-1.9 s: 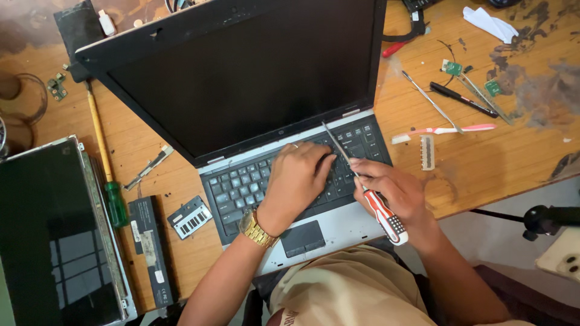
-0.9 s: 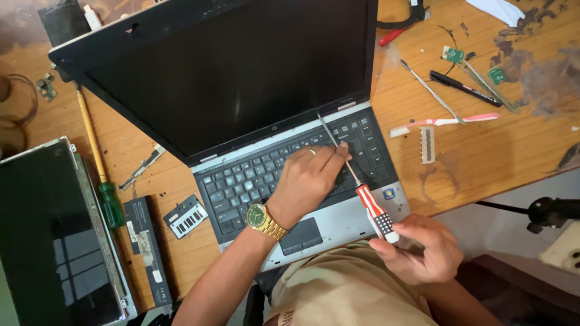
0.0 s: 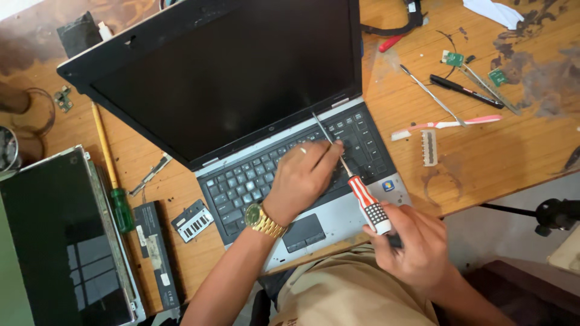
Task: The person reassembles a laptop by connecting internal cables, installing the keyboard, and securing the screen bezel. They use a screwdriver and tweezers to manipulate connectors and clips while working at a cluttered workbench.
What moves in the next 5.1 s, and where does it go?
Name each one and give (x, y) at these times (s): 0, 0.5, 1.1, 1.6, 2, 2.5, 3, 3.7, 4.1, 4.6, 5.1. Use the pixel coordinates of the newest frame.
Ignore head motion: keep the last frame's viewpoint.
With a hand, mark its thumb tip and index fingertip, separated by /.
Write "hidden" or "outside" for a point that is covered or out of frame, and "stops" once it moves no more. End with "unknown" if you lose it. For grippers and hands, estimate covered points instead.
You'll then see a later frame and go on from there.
screwdriver with stars-and-stripes handle: (352, 178) (350, 177) (354, 186) (350, 186) (348, 187) (346, 189) (347, 190) (355, 186) (357, 185) (392, 209) (367, 219)
left hand: (337, 157)/(337, 147) (338, 152)/(335, 153) (343, 159)/(338, 162) (342, 159)/(337, 162) (333, 169)/(342, 153) (336, 162)/(340, 152) (334, 165)/(341, 153) (337, 155)/(339, 142) (338, 156)/(337, 148) (311, 156)/(305, 136) (189, 215)/(190, 198)
right hand: (369, 223)/(382, 203) (372, 211)/(391, 160) (358, 225)/(380, 206) (350, 198)/(358, 178) (346, 189)/(343, 170) (346, 184)/(344, 169) (346, 188)/(344, 172) (350, 186)/(350, 170) (347, 177)/(350, 167) (373, 197)/(375, 193) (340, 215)/(344, 214)

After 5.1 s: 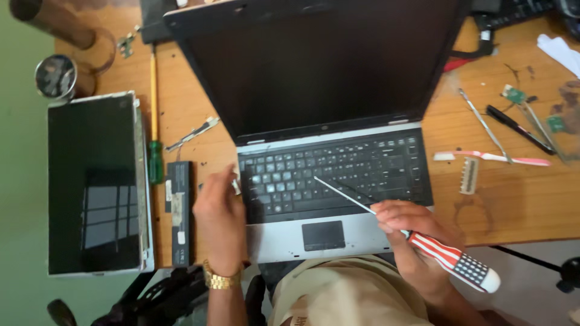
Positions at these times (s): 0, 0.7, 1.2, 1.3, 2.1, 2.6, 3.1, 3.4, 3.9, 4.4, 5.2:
screwdriver with stars-and-stripes handle: (407, 234) (299, 223) (463, 199) (461, 179) (439, 161) stops
metal tweezers: (545, 131) (545, 131) (545, 131) (545, 131) (557, 126) (377, 161) (301, 153) (301, 151) (299, 149) (298, 150) (307, 155)
left hand: (228, 184)/(234, 167) (207, 195)/(204, 193) (222, 191)/(220, 188) (224, 193)/(221, 189) (220, 179)/(217, 174) (235, 167)/(228, 166) (280, 144)/(235, 132) stops
right hand: (385, 222)/(391, 222) (289, 214)/(284, 211) (461, 192)/(464, 189) (463, 183)/(461, 173) (556, 120)/(567, 117) (363, 167)/(370, 150) (298, 155)/(300, 148) (297, 153)/(299, 147) (296, 152)/(297, 146) (297, 154)/(297, 147) (301, 158)/(303, 147)

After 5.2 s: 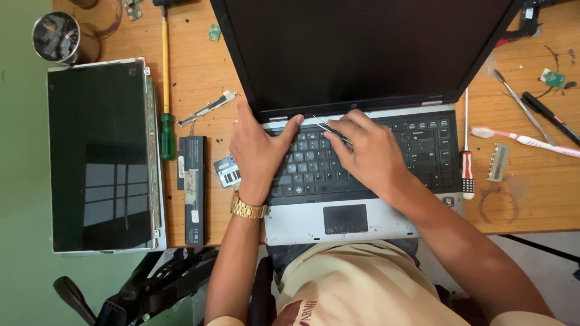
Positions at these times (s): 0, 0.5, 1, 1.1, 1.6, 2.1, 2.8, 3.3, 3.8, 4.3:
metal tweezers: (334, 133) (347, 134) (339, 132) (337, 132) (321, 137) (325, 133) (313, 164) (367, 173) (453, 170) (476, 168)
left hand: (301, 118)/(255, 109) (288, 132)/(271, 131) (309, 142)/(303, 130) (309, 143)/(303, 130) (295, 154)/(287, 147) (286, 164)/(276, 158) (298, 150)/(295, 150) (231, 168)/(226, 167) stops
right hand: (328, 136)/(330, 124) (338, 135)/(341, 125) (332, 134)/(337, 125) (332, 134)/(336, 124) (322, 138)/(328, 135) (324, 132)/(330, 125) (313, 167)/(316, 157) (360, 178)/(363, 163) (439, 171)/(451, 161) (463, 172)/(473, 162)

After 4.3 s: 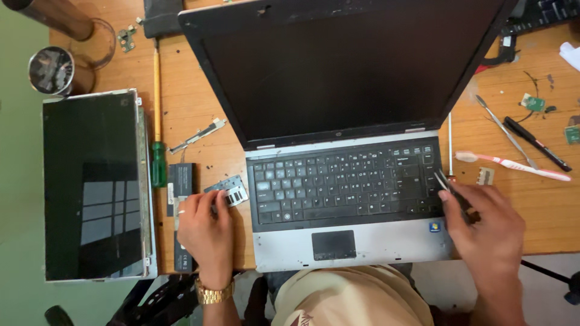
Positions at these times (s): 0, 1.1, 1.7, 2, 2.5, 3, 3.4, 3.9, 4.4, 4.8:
metal tweezers: (454, 194) (544, 202) (505, 193) (526, 189) (403, 153) (270, 163) (270, 157) (268, 153) stops
left hand: (221, 192)/(216, 194) (235, 198)/(230, 194) (231, 197)/(225, 194) (229, 195)/(222, 193) (249, 163)/(232, 149) (247, 151)/(241, 137) (246, 153)/(241, 140) (249, 152)/(245, 142) (250, 146)/(250, 142) (252, 150)/(247, 140)
right hand: (445, 195)/(454, 185) (538, 202)/(554, 188) (489, 192)/(503, 184) (518, 197)/(535, 183) (398, 165)/(397, 143) (275, 171)/(269, 158) (269, 165)/(263, 155) (268, 161)/(263, 153) stops

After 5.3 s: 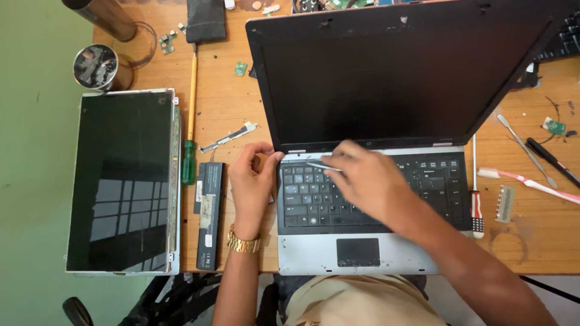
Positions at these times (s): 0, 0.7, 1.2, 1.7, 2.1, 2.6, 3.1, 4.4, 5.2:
metal tweezers: (323, 167) (318, 161) (316, 161) (330, 177) (377, 197) (388, 211) (486, 183) (479, 177) (475, 173)
left hand: (279, 154)/(270, 150) (266, 151)/(259, 152) (274, 156)/(269, 155) (297, 162)/(297, 160) (230, 198)/(230, 199) (243, 202)/(241, 202) (242, 198)/(239, 197) unknown
right hand: (326, 171)/(322, 158) (319, 167)/(316, 159) (322, 169)/(314, 159) (334, 186)/(331, 175) (375, 206)/(374, 190) (384, 221)/(384, 204) (476, 181)/(483, 171) (468, 169)/(474, 160) (470, 175)/(474, 165)

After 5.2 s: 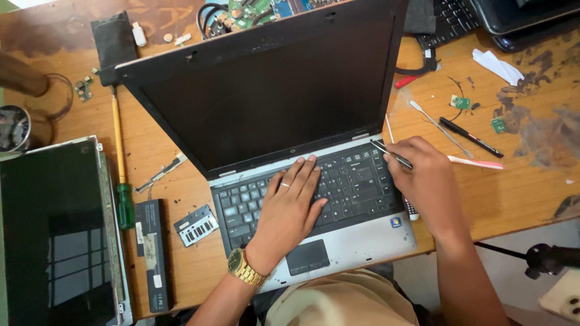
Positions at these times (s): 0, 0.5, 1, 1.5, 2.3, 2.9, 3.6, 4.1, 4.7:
metal tweezers: (391, 154) (390, 155) (336, 201) (354, 197) (393, 159) (335, 172) (217, 84) (216, 82) (212, 89)
left hand: (324, 200)/(317, 169) (325, 202)/(317, 170) (316, 196)/(315, 195) (213, 218)/(213, 213) (193, 230)/(189, 224) (174, 183)/(165, 176) (194, 71)/(155, 55) stops
right hand: (387, 157)/(390, 147) (384, 157)/(385, 146) (336, 209)/(329, 197) (352, 203)/(350, 189) (386, 163)/(389, 145) (334, 178)/(331, 173) (221, 96)/(212, 78) (220, 93)/(210, 74) (214, 96)/(207, 85)

